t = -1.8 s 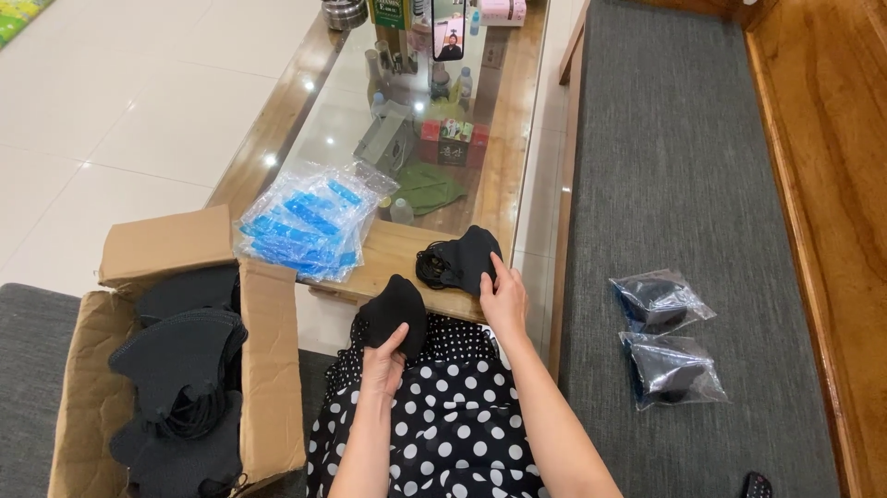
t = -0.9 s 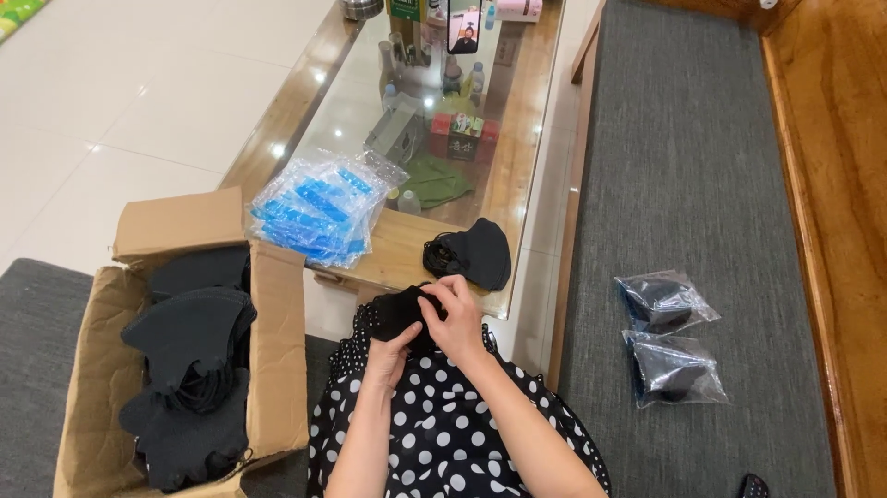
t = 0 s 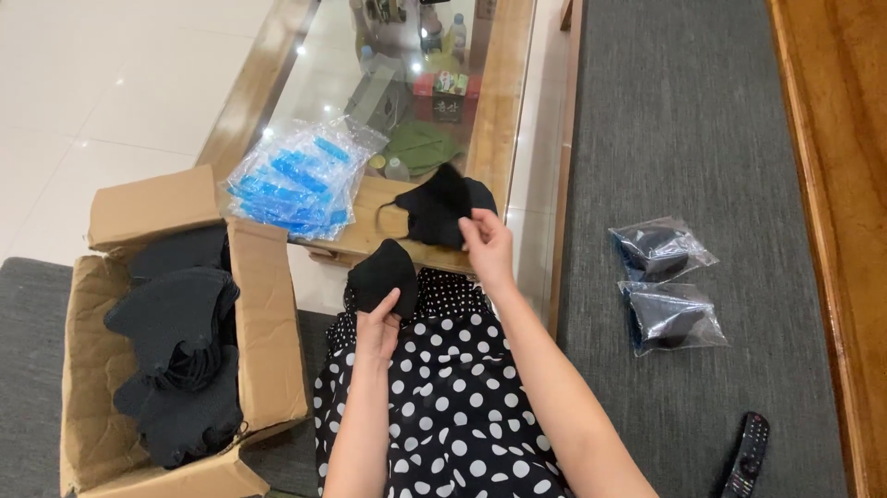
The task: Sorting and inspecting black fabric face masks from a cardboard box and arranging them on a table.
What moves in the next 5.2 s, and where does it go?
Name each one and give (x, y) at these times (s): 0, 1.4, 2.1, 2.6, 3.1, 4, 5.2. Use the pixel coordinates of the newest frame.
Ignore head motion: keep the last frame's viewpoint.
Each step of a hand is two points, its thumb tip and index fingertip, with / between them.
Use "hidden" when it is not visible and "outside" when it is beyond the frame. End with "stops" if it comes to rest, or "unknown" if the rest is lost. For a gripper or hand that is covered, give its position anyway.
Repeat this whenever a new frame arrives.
black face mask: (437, 206) (459, 213) (460, 210) (460, 210) (460, 210) hidden hidden
black face mask: hidden hidden hidden (384, 267) (406, 244) (457, 209) (461, 211)
right hand: (464, 222)/(466, 214) (478, 229)/(478, 214) (403, 246)/(401, 231) (402, 282)/(402, 274) (436, 244)/(427, 238) (479, 231)/(485, 210) (401, 262)/(395, 241)

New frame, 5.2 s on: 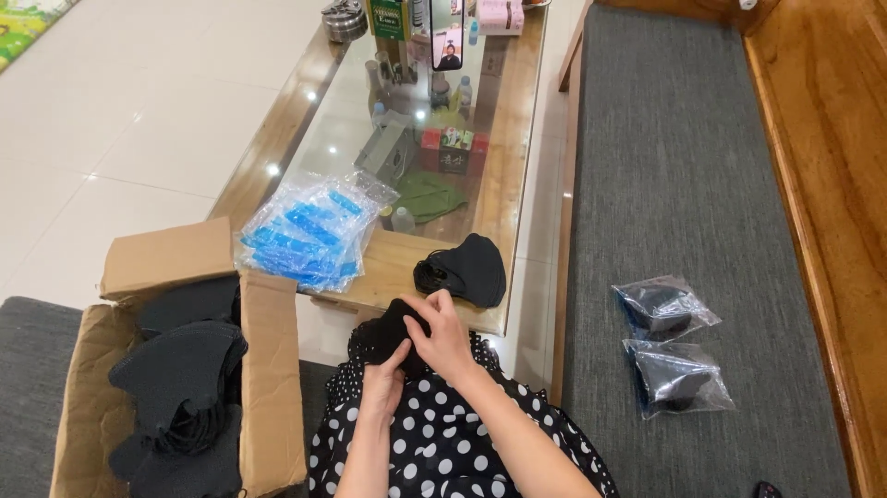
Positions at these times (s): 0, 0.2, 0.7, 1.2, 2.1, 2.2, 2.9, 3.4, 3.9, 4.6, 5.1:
black face mask: hidden hidden (393, 323) (462, 262) (466, 269) (465, 268) (465, 270) (472, 275) (472, 275) (472, 275) hidden
black face mask: hidden hidden hidden hidden hidden hidden hidden hidden (393, 333) (405, 310) (462, 270)
left hand: (405, 347)/(402, 333) (403, 347)/(402, 336) (401, 348)/(400, 338) (401, 340)/(385, 326) (398, 342)/(386, 329) (398, 341)/(387, 328) (398, 347)/(391, 330) stops
right hand: (409, 321)/(403, 300) (406, 327)/(404, 319) (416, 335)/(416, 323) (479, 276)/(485, 270) (484, 284)/(489, 267) (483, 284)/(488, 267) (485, 285)/(490, 266) (411, 325)/(414, 299) (405, 342)/(404, 331) (445, 311)/(436, 303) (485, 293)/(494, 272)

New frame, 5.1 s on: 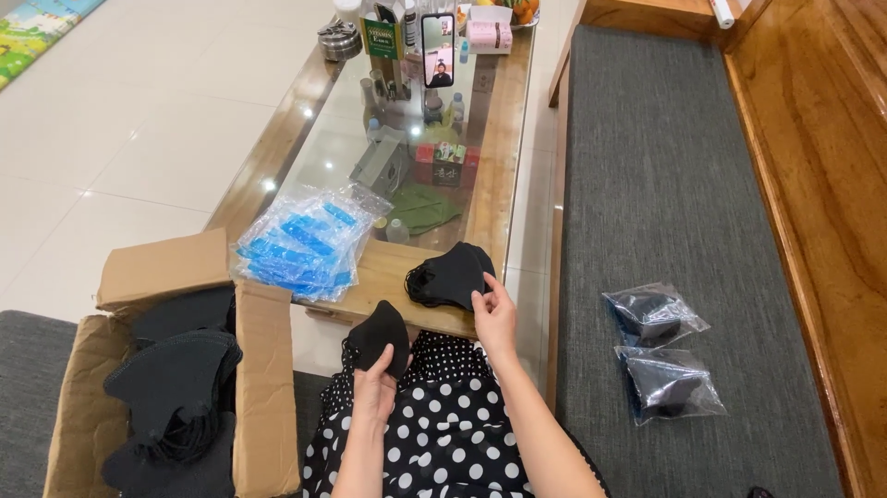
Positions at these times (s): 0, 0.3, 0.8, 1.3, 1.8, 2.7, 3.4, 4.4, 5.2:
black face mask: hidden hidden hidden hidden hidden (388, 329) (460, 271) stops
left hand: (390, 350)/(389, 336) (390, 349)/(388, 335) (390, 349)/(391, 336) (389, 348)/(391, 340) (393, 353)/(386, 337) (392, 352)/(396, 350) (392, 350)/(395, 343) (392, 348)/(400, 350) (389, 350)/(392, 346)
right hand: (476, 296)/(485, 276) (477, 297)/(485, 274) (481, 295)/(488, 272) (483, 294)/(488, 273) (475, 296)/(482, 275) (405, 351)/(401, 339) (477, 290)/(487, 275) (475, 295)/(482, 274) (408, 333)/(404, 323)

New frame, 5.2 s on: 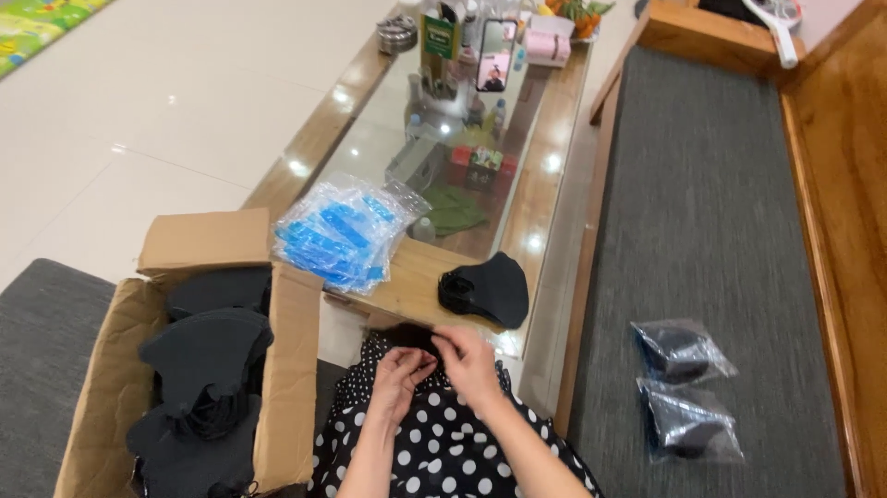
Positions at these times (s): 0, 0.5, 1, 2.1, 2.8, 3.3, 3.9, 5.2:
stack of black face masks: (485, 289) (485, 289) (482, 290) (476, 313) (476, 313) (460, 318) (451, 327) (533, 308)
left hand: (414, 355)/(416, 351) (413, 351)/(417, 340) (413, 344)/(414, 334) (464, 327)/(486, 291) (452, 332)/(486, 285) (439, 313)/(417, 293) (427, 323)/(448, 314) (409, 327)/(435, 314)
right hand: (439, 343)/(436, 331) (513, 296)/(526, 275) (501, 302)/(522, 285) (481, 331)/(488, 307) (485, 329)/(489, 306) (471, 335)/(471, 312) (463, 341)/(463, 316) (540, 312)/(546, 305)

